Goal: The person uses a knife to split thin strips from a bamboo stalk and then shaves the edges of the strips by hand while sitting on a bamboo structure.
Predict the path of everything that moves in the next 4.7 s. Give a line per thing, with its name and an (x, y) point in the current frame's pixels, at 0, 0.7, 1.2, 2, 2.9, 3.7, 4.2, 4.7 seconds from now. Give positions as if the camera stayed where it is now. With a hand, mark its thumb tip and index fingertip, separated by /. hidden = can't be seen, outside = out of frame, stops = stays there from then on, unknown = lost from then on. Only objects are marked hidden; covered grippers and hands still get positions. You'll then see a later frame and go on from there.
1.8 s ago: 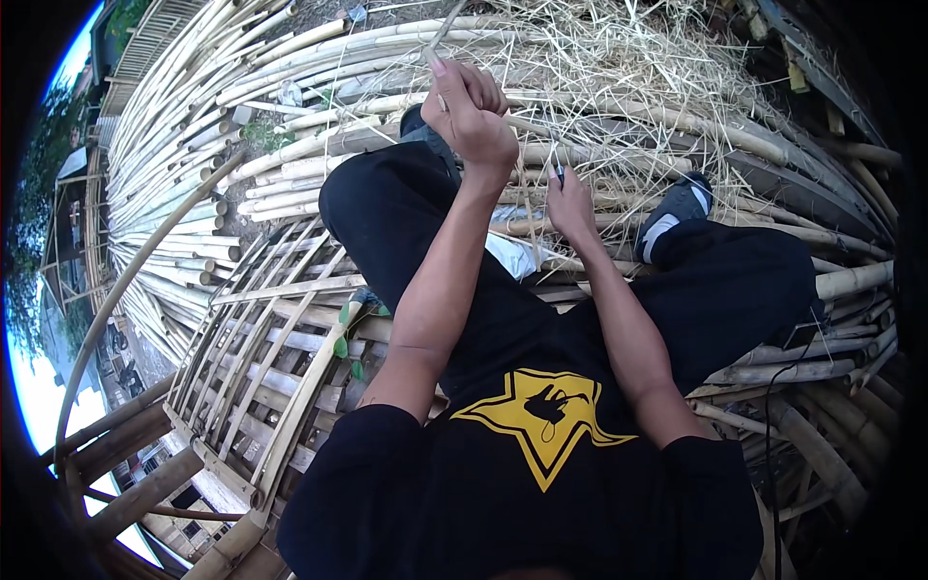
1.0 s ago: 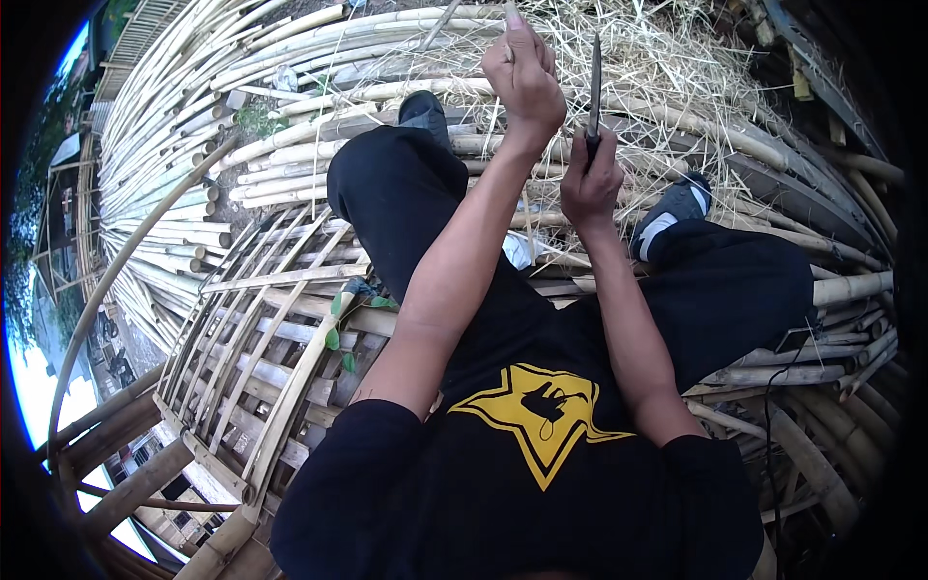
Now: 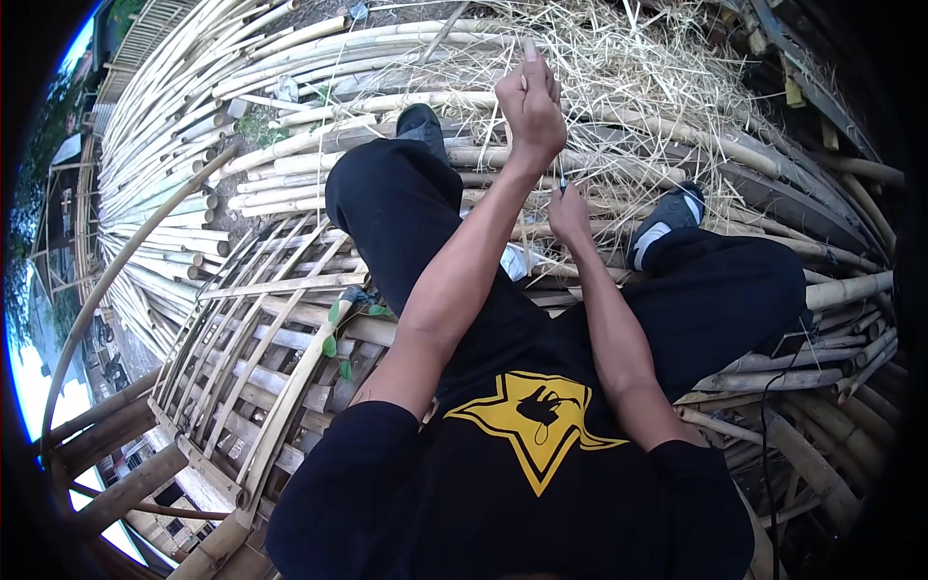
black-handled knife: (561, 174) (563, 151) (574, 149) (568, 172) (644, 112) (584, 175) (601, 145) (574, 175)
thin flat bamboo strip: (529, 70) (492, 56) (537, 51) (540, 67) (562, 65) (569, 64) (555, 57) (562, 69)
left hand: (526, 48)/(537, 94) (484, 29)/(509, 75) (544, 34)/(551, 77) (541, 48)/(552, 91) (567, 45)/(571, 89) (576, 47)/(579, 91) (556, 33)/(562, 78) (563, 42)/(564, 87)
right hand: (556, 184)/(564, 189) (558, 163)/(559, 181) (572, 157)/(565, 172) (561, 180)/(563, 194) (631, 126)/(618, 141) (588, 171)/(594, 174) (596, 151)/(589, 168) (575, 175)/(576, 192)

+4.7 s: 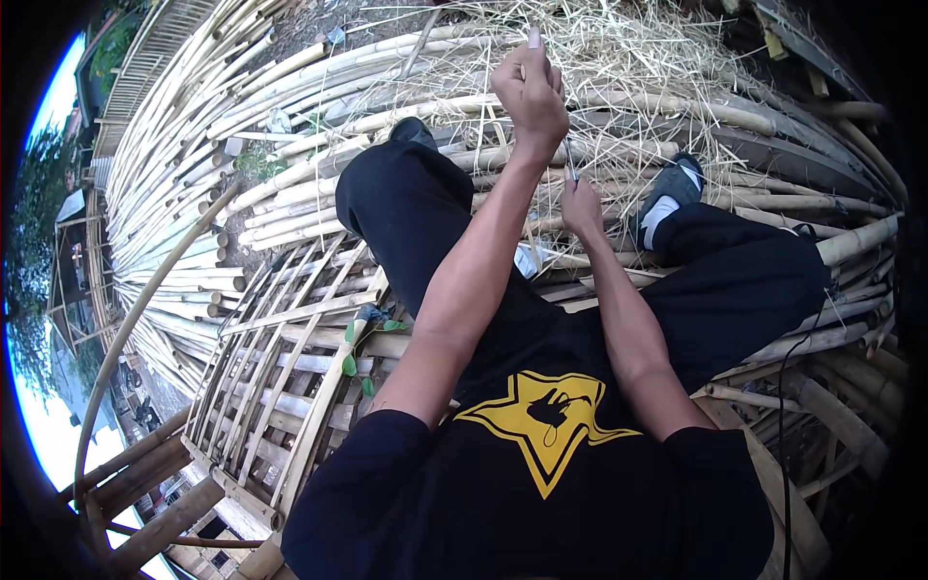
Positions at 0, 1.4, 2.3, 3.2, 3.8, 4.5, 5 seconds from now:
black-handled knife: (571, 165) (571, 167) (572, 153) (572, 147) (575, 178) (568, 129) (566, 136)
thin flat bamboo strip: (532, 61) (522, 48) (541, 43) (534, 46) (542, 71) (526, 43) (533, 52)
left hand: (528, 34)/(537, 78) (524, 28)/(540, 75) (545, 23)/(553, 67) (539, 13)/(545, 56) (537, 42)/(548, 86) (519, 28)/(537, 60) (527, 33)/(538, 64)
right hand: (572, 165)/(576, 182) (575, 161)/(581, 172) (569, 165)/(578, 175) (575, 158)/(563, 177) (571, 181)/(575, 192) (568, 138)/(569, 148) (569, 144)/(569, 153)

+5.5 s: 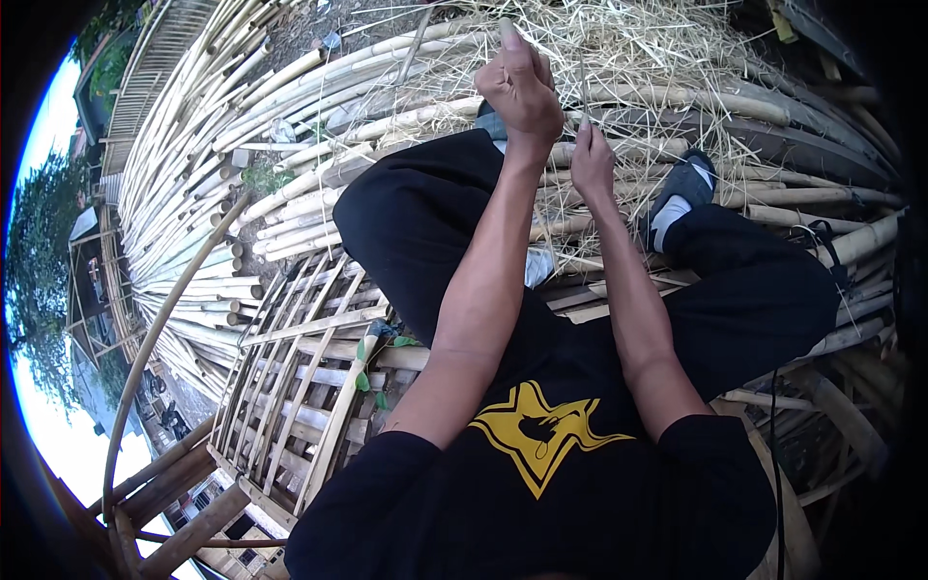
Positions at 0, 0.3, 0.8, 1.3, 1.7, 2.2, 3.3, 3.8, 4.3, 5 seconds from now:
black-handled knife: (586, 107) (575, 131) (566, 135) (565, 122) (610, 47) (577, 114) (570, 141) (596, 33) (573, 116) (581, 137)
thin flat bamboo strip: (512, 55) (509, 52) (500, 56) (496, 51) (484, 41) (482, 42) (490, 51) (478, 50) (486, 54) (475, 55)
left hand: (501, 36)/(524, 82) (500, 32)/(531, 78) (492, 32)/(521, 80) (483, 38)/(517, 66) (477, 24)/(513, 67) (476, 23)/(510, 67) (474, 25)/(513, 63) (471, 27)/(509, 64) (474, 27)/(510, 65) (462, 33)/(501, 69)
right hand: (583, 119)/(574, 137) (578, 133)/(579, 140) (567, 140)/(568, 153) (567, 132)/(561, 155) (586, 82)/(581, 94) (575, 123)/(568, 140) (566, 138)/(574, 148) (591, 65)/(589, 79) (572, 114)/(565, 132) (580, 147)/(582, 158)

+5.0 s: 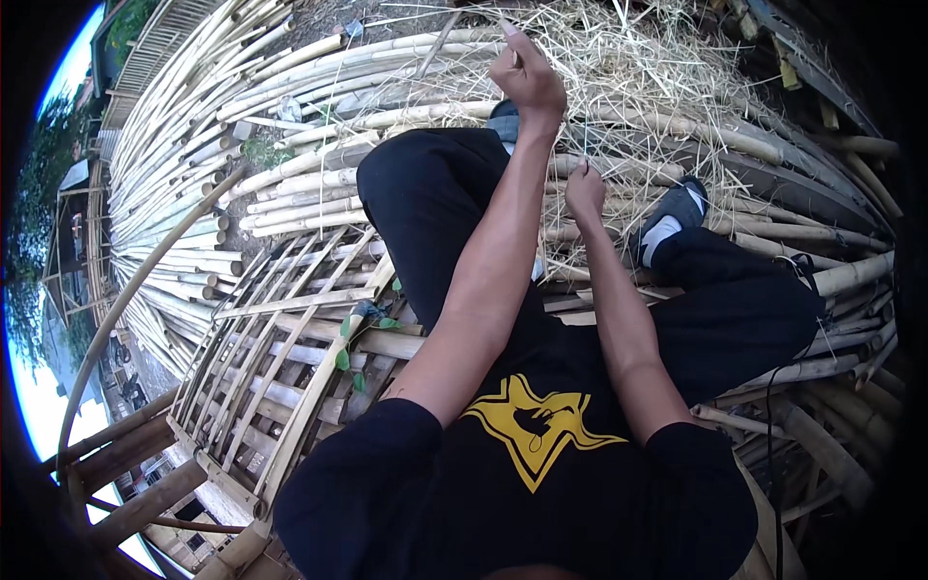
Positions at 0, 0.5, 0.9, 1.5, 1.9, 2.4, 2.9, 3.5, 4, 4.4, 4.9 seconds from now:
black-handled knife: (586, 151) (659, 75) outside (595, 7) (579, 62) (571, 75) (572, 86) (711, 40) (566, 70) (570, 81) (564, 86)
thin flat bamboo strip: (515, 49) (471, 97) (497, 107) (531, 157) (549, 157) (553, 158) (566, 180) (535, 187) (539, 148) (551, 155) (551, 159)
left hand: (508, 27)/(535, 67) (258, 121)/(317, 146) (190, 278)/(208, 239) (547, 92)/(566, 96) (566, 94)/(588, 93) (566, 92)/(584, 108) (572, 95)/(582, 116) (541, 121)/(550, 139) (540, 90)/(555, 110) (565, 101)/(575, 123) (568, 104)/(571, 129)
right hand: (585, 159)/(584, 171) (637, 66)/(626, 86) outside/(661, 0) (597, 45)/(621, 74) (591, 87)/(618, 104) (602, 94)/(621, 100) (602, 90)/(615, 94) (683, 47)/(686, 57) (599, 84)/(611, 91) (617, 99)/(628, 97) (603, 108)/(617, 106)

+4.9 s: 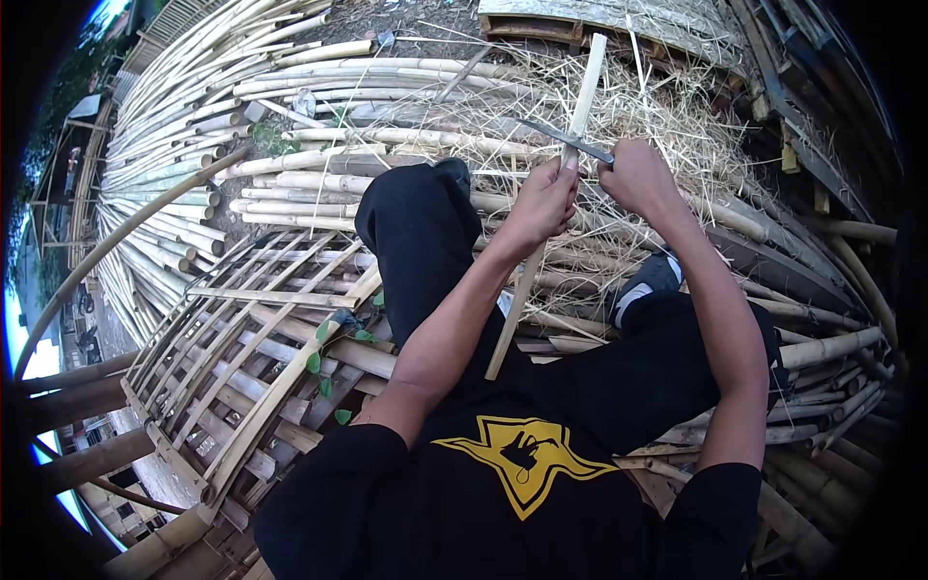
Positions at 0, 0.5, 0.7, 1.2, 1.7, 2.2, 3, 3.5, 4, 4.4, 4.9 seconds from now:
black-handled knife: (577, 142) (576, 166) (583, 168) (660, 120) (591, 108) (579, 116) (724, 96) (591, 118) (685, 101) (658, 98) (590, 109)
thin flat bamboo strip: (552, 209) (552, 248) (548, 251) (483, 230) (540, 177) (552, 192) (530, 184) (545, 189) (556, 220) (559, 200) (555, 185)
left hand: (579, 161)/(577, 185) (583, 179)/(580, 198) (582, 185)/(578, 204) (510, 167)/(510, 188) (565, 124)/(576, 150) (572, 129)/(580, 155) (545, 122)/(556, 140) (567, 132)/(575, 156) (579, 167)/(581, 190) (575, 136)/(583, 156) (575, 120)/(587, 138)
right hand: (608, 169)/(622, 169) (605, 176)/(616, 176) (606, 173)/(615, 170) (661, 131)/(667, 143) (613, 132)/(624, 143) (607, 139)/(618, 149) (715, 103)/(727, 126) (616, 142)/(632, 151) (682, 126)/(688, 131) (653, 104)/(680, 130) (614, 130)/(629, 142)

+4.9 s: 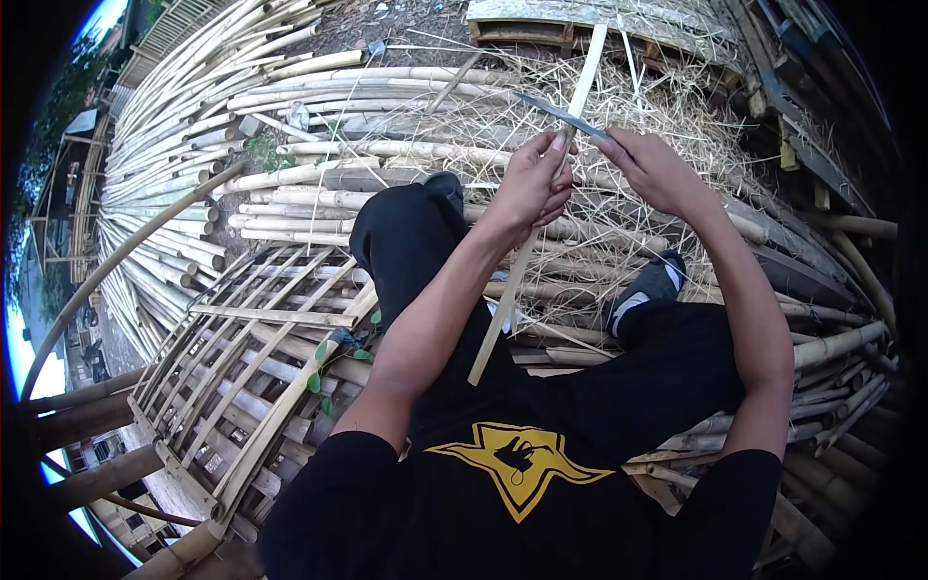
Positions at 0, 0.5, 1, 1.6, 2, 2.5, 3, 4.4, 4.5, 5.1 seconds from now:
black-handled knife: (577, 123) (583, 129) (660, 87) (574, 144) (756, 113) (626, 96) (617, 98) (626, 92) (616, 102) (600, 99)
thin flat bamboo strip: (542, 206) (523, 234) (519, 226) (521, 222) (492, 221) (535, 214) (537, 208) (528, 215) stops
left hand: (561, 137)/(574, 156) (548, 146)/(557, 163) (550, 162)/(563, 174) (546, 173)/(540, 184) (525, 170)/(519, 185) (573, 175)/(568, 183) (565, 175)/(553, 185) (537, 188)/(537, 181) (537, 190)/(536, 183) (554, 174)/(541, 178)
right hand: (603, 145)/(619, 156) (606, 129)/(629, 146) (674, 101)/(687, 126) (591, 158)/(616, 177) (752, 119)/(754, 138) (644, 109)/(647, 132) (627, 106)/(650, 146) (630, 112)/(645, 149) (633, 111)/(647, 148) (617, 112)/(636, 148)

